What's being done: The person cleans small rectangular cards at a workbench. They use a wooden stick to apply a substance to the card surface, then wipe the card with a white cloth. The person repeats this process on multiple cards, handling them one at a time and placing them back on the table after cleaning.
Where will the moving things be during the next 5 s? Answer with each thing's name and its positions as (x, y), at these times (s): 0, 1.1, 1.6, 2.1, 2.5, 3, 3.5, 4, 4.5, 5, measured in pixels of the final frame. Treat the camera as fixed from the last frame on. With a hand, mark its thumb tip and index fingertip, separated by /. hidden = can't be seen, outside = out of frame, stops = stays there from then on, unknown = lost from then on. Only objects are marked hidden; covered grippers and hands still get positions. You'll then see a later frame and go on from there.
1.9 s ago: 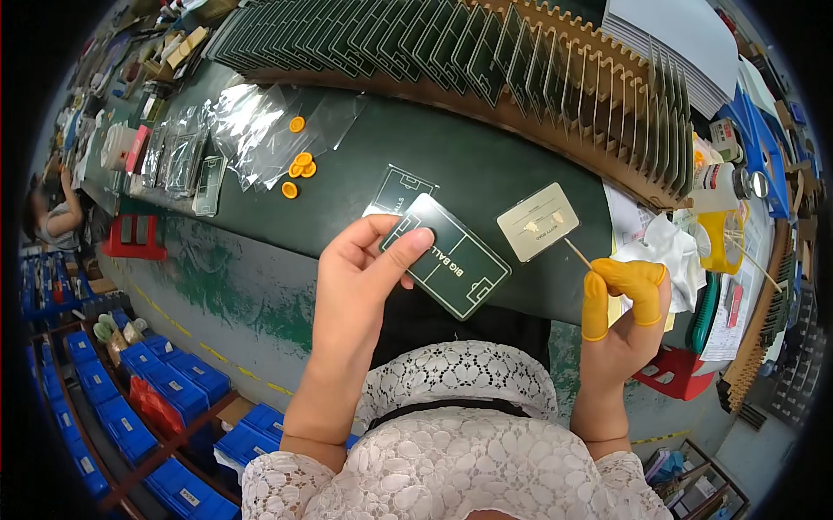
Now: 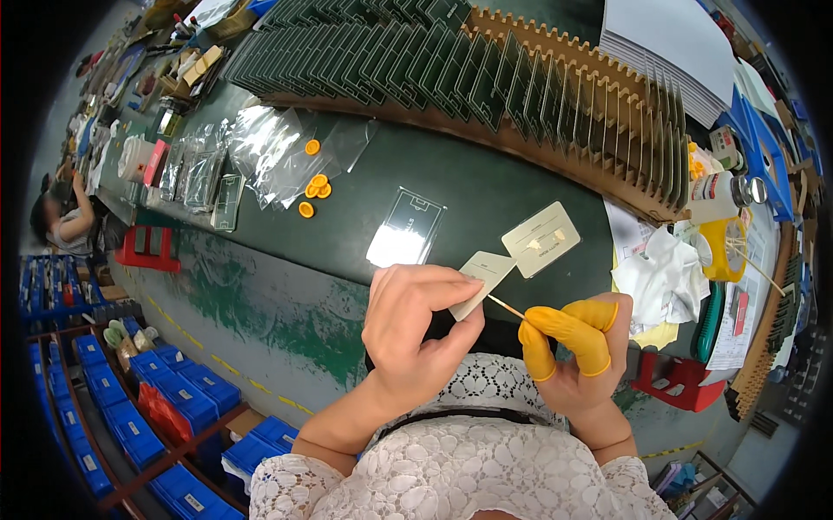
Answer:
green soccer-field card with beige back: (478, 285) (477, 287) (476, 287) (475, 286) (474, 286) (472, 284) (456, 278) (459, 280) (472, 282) (473, 284)
thin wooden stick: (508, 308) (517, 301) (516, 302) (515, 301) (503, 310) (498, 317) (555, 265) (551, 261) (513, 320) (502, 314)
right hand: (520, 329)/(534, 312) (524, 324)/(540, 304) (522, 324)/(540, 304) (522, 323)/(540, 303) (516, 331)/(528, 312) (516, 335)/(528, 317) (562, 281)/(573, 269) (559, 278)/(570, 266) (524, 339)/(539, 316) (514, 335)/(526, 318)

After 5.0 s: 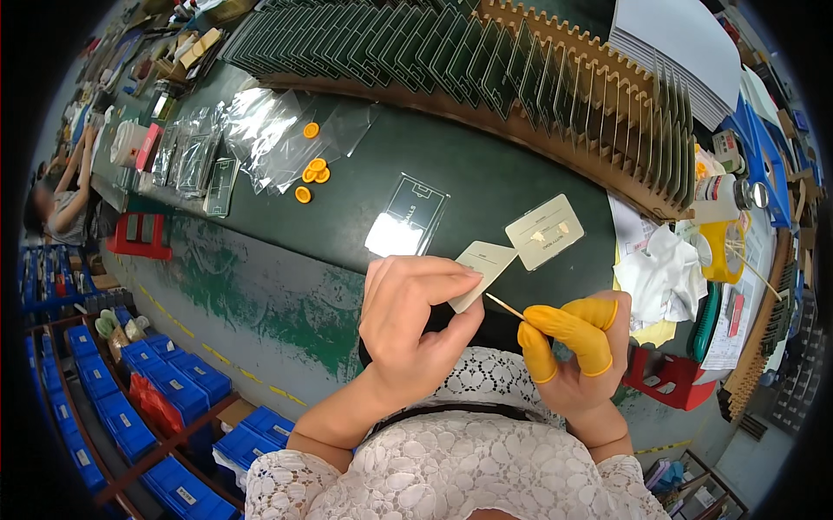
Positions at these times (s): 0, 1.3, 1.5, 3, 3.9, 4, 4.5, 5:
green soccer-field card with beige back: (478, 276) (476, 277) hidden (452, 261) (468, 269) (474, 270) stops
thin wooden stick: (506, 307) (508, 300) (508, 298) (556, 253) (555, 265) (537, 287) (500, 310) (501, 305)
right hand: (518, 329)/(533, 312) (517, 325)/(532, 307) (516, 324)/(532, 304) (564, 275)/(577, 261) (559, 286)/(572, 272) (543, 311)/(559, 295) (510, 334)/(523, 315) (510, 332)/(524, 312)

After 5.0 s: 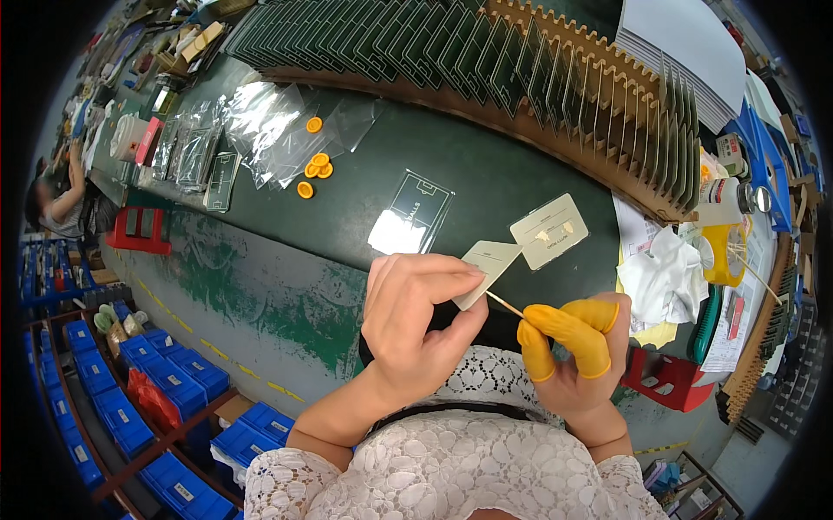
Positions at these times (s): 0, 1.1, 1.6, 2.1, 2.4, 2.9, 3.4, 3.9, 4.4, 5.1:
green soccer-field card with beige back: (483, 273) (481, 273) (481, 273) (481, 272) (481, 272) (482, 273) (483, 273) (483, 273) (454, 256) (466, 264)
thin wooden stick: (506, 304) (511, 299) (502, 311) (502, 305) (499, 307) (495, 316) (503, 308) (497, 310) (560, 250) (557, 259)
left hand: (474, 291)/(470, 277) (473, 290)/(467, 279) (472, 292)/(465, 277) (470, 291)/(465, 277) (472, 292)/(465, 277) (472, 292)/(465, 277) (473, 293)/(466, 278) (473, 293)/(466, 278) (449, 269)/(439, 262) (457, 279)/(450, 268)
right hand: (515, 331)/(530, 312) (519, 326)/(536, 306) (512, 334)/(527, 315) (511, 332)/(524, 312) (508, 334)/(521, 311) (504, 337)/(520, 316) (511, 328)/(528, 305) (505, 332)/(519, 314) (571, 273)/(584, 259) (567, 283)/(580, 270)

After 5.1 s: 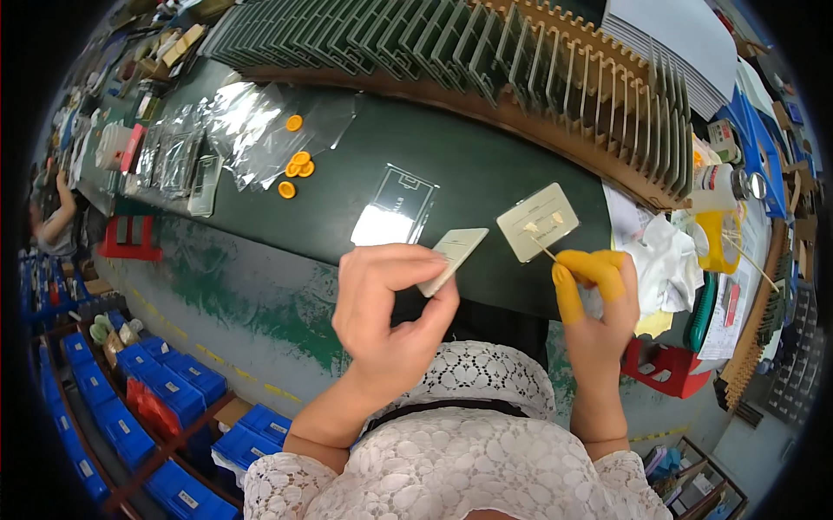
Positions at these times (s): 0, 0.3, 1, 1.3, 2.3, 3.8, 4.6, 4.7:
thin wooden stick: (545, 251) (494, 309) (483, 304) (480, 306) (487, 302) (498, 298) stops
right hand: (557, 275)/(570, 262) (505, 332)/(519, 311) (496, 330)/(508, 307) (496, 333)/(507, 312) (498, 330)/(511, 306) (508, 324)/(522, 303) stops

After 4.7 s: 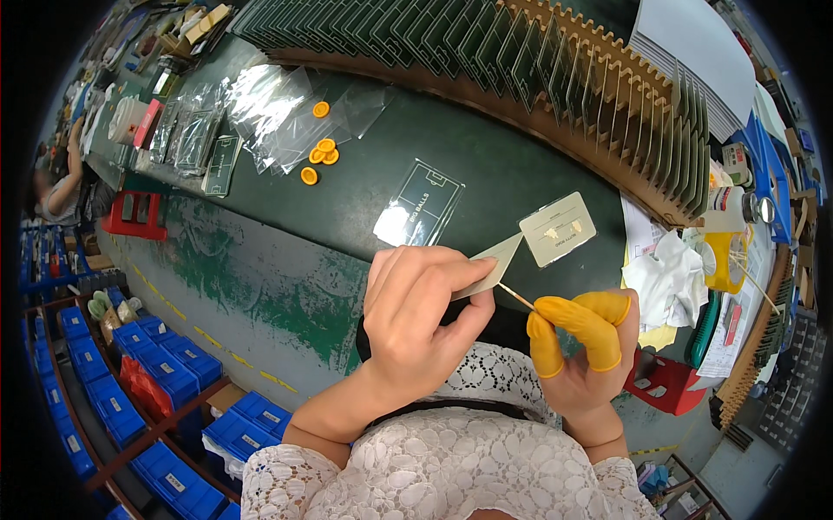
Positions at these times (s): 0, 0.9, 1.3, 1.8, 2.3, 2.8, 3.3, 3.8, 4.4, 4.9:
green soccer-field card with beige back: (483, 270) (481, 268) (468, 256) (470, 257) (480, 275) (484, 280) stops
thin wooden stick: (518, 296) (517, 293) (570, 250) (563, 248) (560, 278) (523, 294) stops
left hand: (470, 282)/(479, 266) (467, 281)/(479, 265) (461, 260)/(452, 247) (464, 261)/(451, 257) (479, 276)/(471, 271) (471, 286)/(476, 276) (470, 287)/(475, 277) unknown
right hand: (524, 323)/(544, 304) (524, 322)/(543, 300) (575, 277)/(591, 263) (572, 267)/(584, 258) (564, 301)/(585, 285) (536, 322)/(550, 301) stops

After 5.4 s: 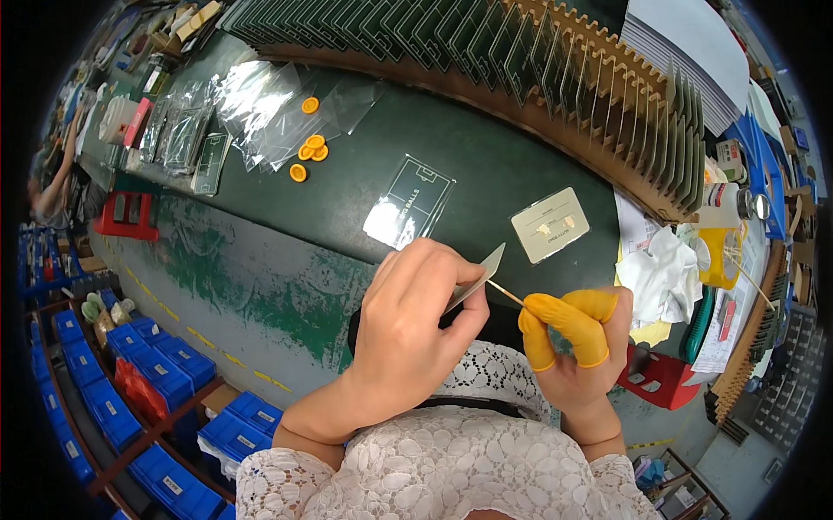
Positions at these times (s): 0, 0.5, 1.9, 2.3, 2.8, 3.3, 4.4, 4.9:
green soccer-field card with beige back: (475, 277) (476, 277) (427, 257) (430, 268) (418, 271) (426, 264) (464, 258) (463, 256)
thin wooden stick: (508, 292) (508, 292) (562, 260) stops
white cloth: (660, 276) (660, 276) (660, 276) (660, 276) (655, 273) (687, 285) (639, 285) (649, 287)
left hand: (461, 286)/(468, 274) (460, 286)/(468, 273) (424, 235)/(433, 210) (425, 250)/(425, 217) (413, 254)/(410, 217) (415, 244)/(418, 210) (458, 236)/(461, 208) (458, 230)/(462, 206)
right hand: (520, 322)/(535, 299) (522, 316)/(536, 295) (568, 277)/(586, 264) (674, 317)/(680, 312) (662, 265)/(680, 267) (700, 294)/(714, 283) (668, 346)/(672, 344) (686, 305)/(696, 298)

